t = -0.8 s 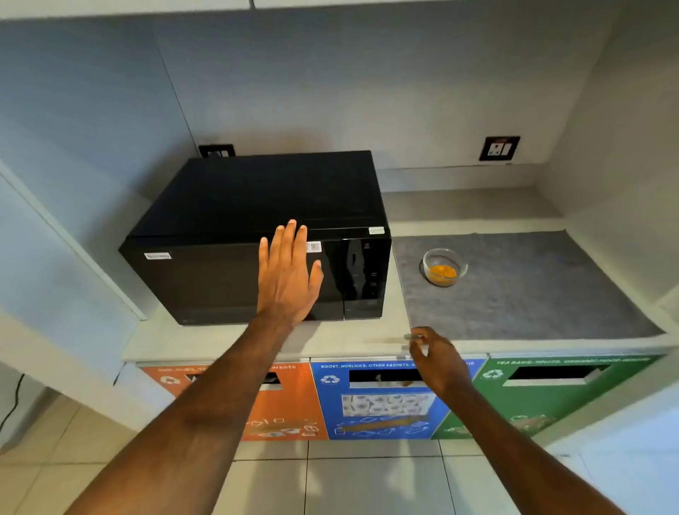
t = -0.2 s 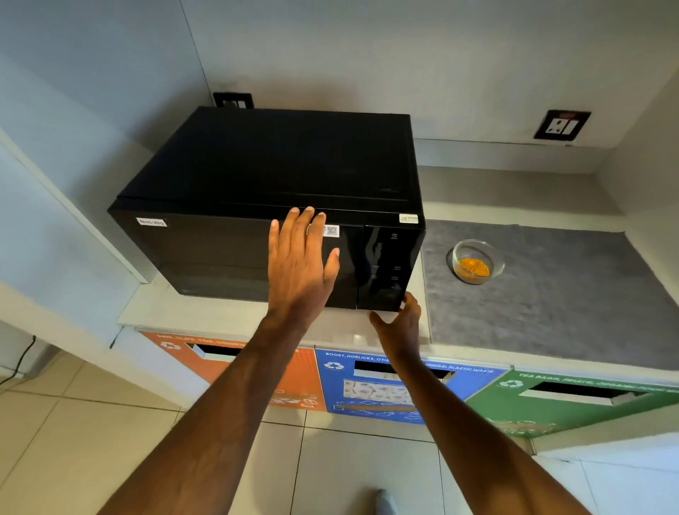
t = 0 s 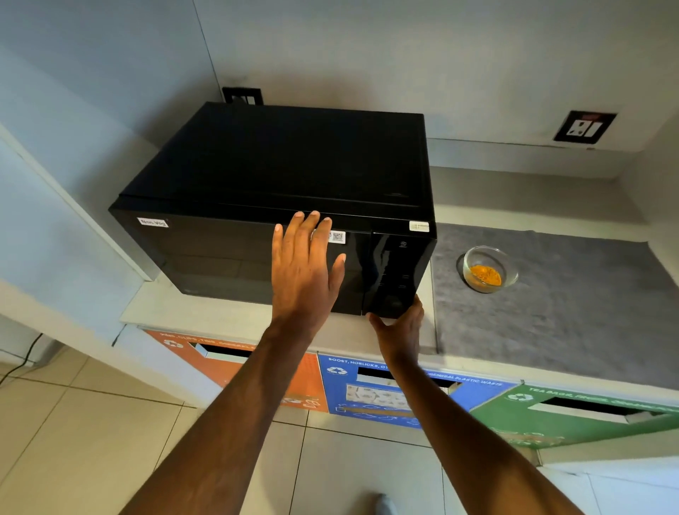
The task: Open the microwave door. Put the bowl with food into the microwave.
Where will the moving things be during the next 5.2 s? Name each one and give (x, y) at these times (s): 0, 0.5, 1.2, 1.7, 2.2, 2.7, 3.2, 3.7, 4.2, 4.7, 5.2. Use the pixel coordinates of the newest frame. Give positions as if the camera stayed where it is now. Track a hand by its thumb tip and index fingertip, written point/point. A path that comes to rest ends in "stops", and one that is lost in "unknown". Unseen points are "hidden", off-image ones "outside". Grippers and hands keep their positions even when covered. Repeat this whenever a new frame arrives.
black microwave door: (249, 260) (248, 260) (240, 278) (219, 322) (129, 349) (126, 338) stops
small glass bowl with orange food: (488, 270) (488, 270) (488, 270) (488, 270) (488, 270) (488, 270) (488, 270) (490, 269) (491, 268) (491, 305) (401, 367)
left hand: (337, 251)/(319, 222) (344, 249)/(317, 223) (308, 258)/(306, 267) (228, 309)/(191, 286) (144, 338)/(89, 315) (229, 361)/(201, 330) (441, 345)/(431, 337) (483, 278)/(467, 272) (480, 277)/(476, 261) (476, 313)/(470, 293) (383, 368)/(376, 348)
right hand: (368, 317)/(406, 294) (371, 311)/(405, 299) (411, 263)/(426, 220) (391, 269)/(400, 229) (389, 277)/(401, 230) (412, 320)/(428, 279) (501, 341)/(498, 341) (516, 281)/(509, 277) (513, 278)/(510, 266) (513, 311)/(506, 309) (425, 367)/(422, 358)

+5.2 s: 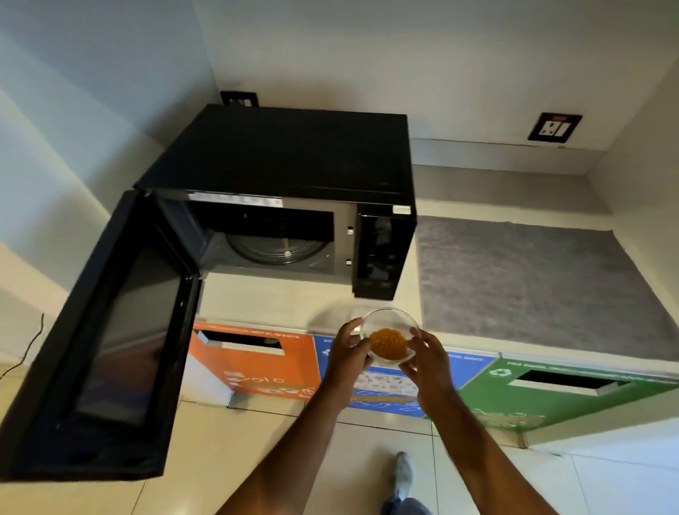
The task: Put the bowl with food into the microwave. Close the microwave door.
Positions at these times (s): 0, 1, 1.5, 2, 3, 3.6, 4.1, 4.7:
black microwave door: (119, 334) (119, 334) (119, 334) (119, 334) (119, 334) (144, 334) (234, 293) (258, 250)
small glass bowl with orange food: (388, 338) (273, 244) (272, 228) (271, 225) (241, 233) (241, 233) (241, 233) hidden
left hand: (373, 340)/(366, 323) (258, 244)/(256, 237) (261, 227)/(256, 218) (262, 224)/(257, 213) (220, 310)/(211, 292) (172, 303)/(127, 280) (291, 287)/(258, 252) (332, 243)/(322, 205)
right hand: (409, 338)/(407, 331) (296, 241)/(297, 238) (291, 228)/(289, 224) (289, 222)/(289, 213) (329, 304)/(330, 292) (360, 241)/(378, 210) (364, 241)/(377, 209) (355, 240)/(376, 209)

